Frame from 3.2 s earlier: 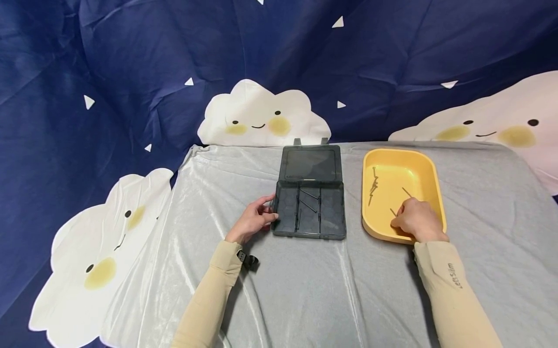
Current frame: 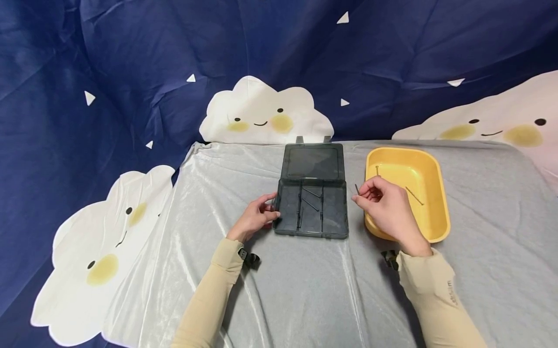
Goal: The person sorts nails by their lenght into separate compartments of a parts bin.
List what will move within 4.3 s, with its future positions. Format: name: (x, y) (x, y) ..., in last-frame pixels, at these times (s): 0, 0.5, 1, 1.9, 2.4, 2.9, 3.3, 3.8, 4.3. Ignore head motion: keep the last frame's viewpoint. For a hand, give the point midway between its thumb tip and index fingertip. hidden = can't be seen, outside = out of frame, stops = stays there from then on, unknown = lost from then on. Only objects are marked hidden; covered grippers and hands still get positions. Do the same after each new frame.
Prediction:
long dark nail: (357, 190) (330, 205) (319, 213) (311, 219) (306, 221) stops
right hand: (363, 197) (337, 210) (326, 215) (323, 217) (338, 209) (362, 201) (390, 198) (409, 198) (412, 201)

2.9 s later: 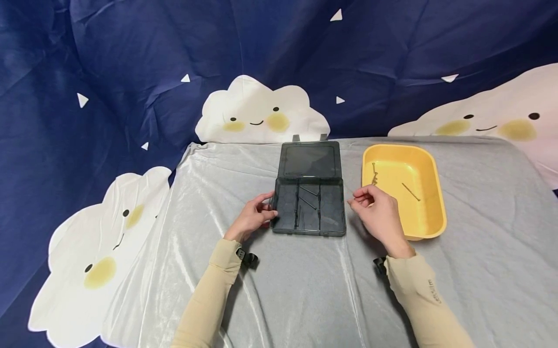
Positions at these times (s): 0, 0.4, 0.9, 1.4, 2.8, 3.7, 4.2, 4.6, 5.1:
long dark nail: (411, 192) (411, 192) (411, 192) (405, 186) (396, 192) (392, 207) (391, 208) (393, 206) (392, 202)
right hand: (359, 199) (387, 195) (405, 194) (408, 198) (407, 202) (404, 216) (403, 216) (405, 215) (404, 208)

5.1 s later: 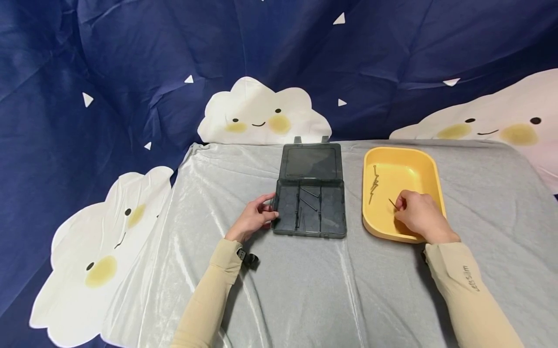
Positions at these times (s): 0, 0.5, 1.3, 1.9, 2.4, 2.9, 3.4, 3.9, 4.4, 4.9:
long dark nail: (393, 204) (395, 200) (391, 194) (382, 188) (363, 191) (341, 202) (323, 210) (311, 215) (308, 218) (303, 221)
right hand: (405, 211) (405, 206) (400, 201) (389, 196) (369, 198) (348, 205) (331, 213) (321, 216) (320, 217) (329, 213)

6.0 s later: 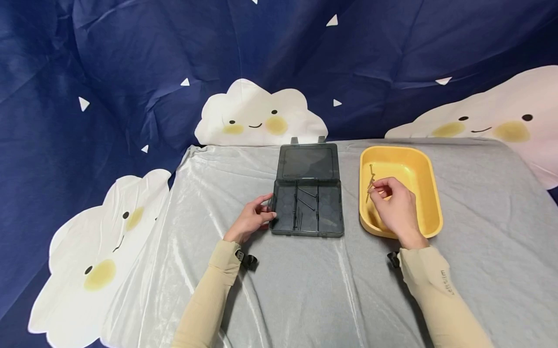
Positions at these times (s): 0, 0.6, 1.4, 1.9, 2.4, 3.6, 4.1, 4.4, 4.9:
short dark nail: (367, 197) (367, 197) (367, 197) (369, 210) (370, 213) (374, 209) (373, 206) (372, 200) (375, 194)
right hand: (379, 187) (382, 195) (373, 204) (378, 210) (381, 210) (383, 210) (379, 209) (380, 203) (382, 197)

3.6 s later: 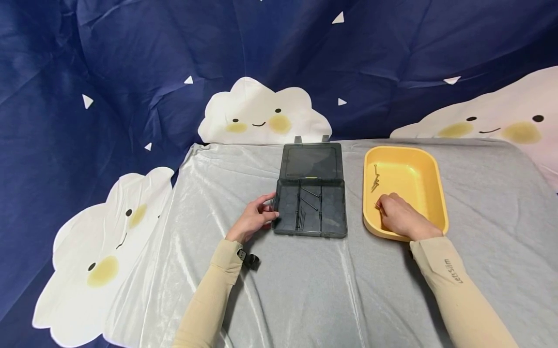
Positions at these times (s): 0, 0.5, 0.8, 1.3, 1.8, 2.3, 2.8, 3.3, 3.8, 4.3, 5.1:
short dark nail: (378, 210) (377, 207) (376, 201) (379, 196) (375, 192) (365, 188) (352, 190) (339, 198) (332, 208) (323, 193) (323, 193)
right hand: (387, 212) (383, 210) (385, 205) (387, 198) (384, 192) (374, 190) (363, 192) (349, 200) (341, 200) (351, 194) (381, 174)

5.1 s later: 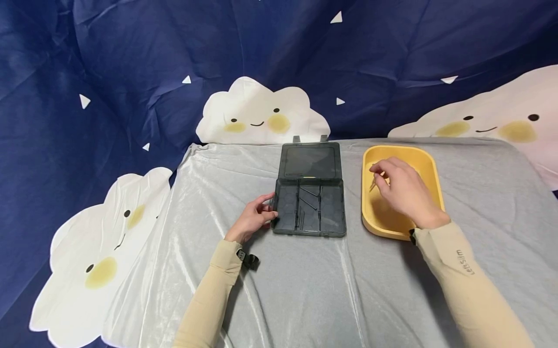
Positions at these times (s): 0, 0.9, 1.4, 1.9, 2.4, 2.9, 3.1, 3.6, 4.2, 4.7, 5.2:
short dark nail: (372, 188) (372, 188) (373, 188) (374, 193) (372, 198) (374, 200) (374, 200) (374, 196) (377, 189) (380, 183) (379, 177)
right hand: (380, 173) (383, 187) (379, 187) (382, 190) (384, 198) (384, 202) (383, 203) (381, 198) (382, 191) (386, 182) (383, 177)

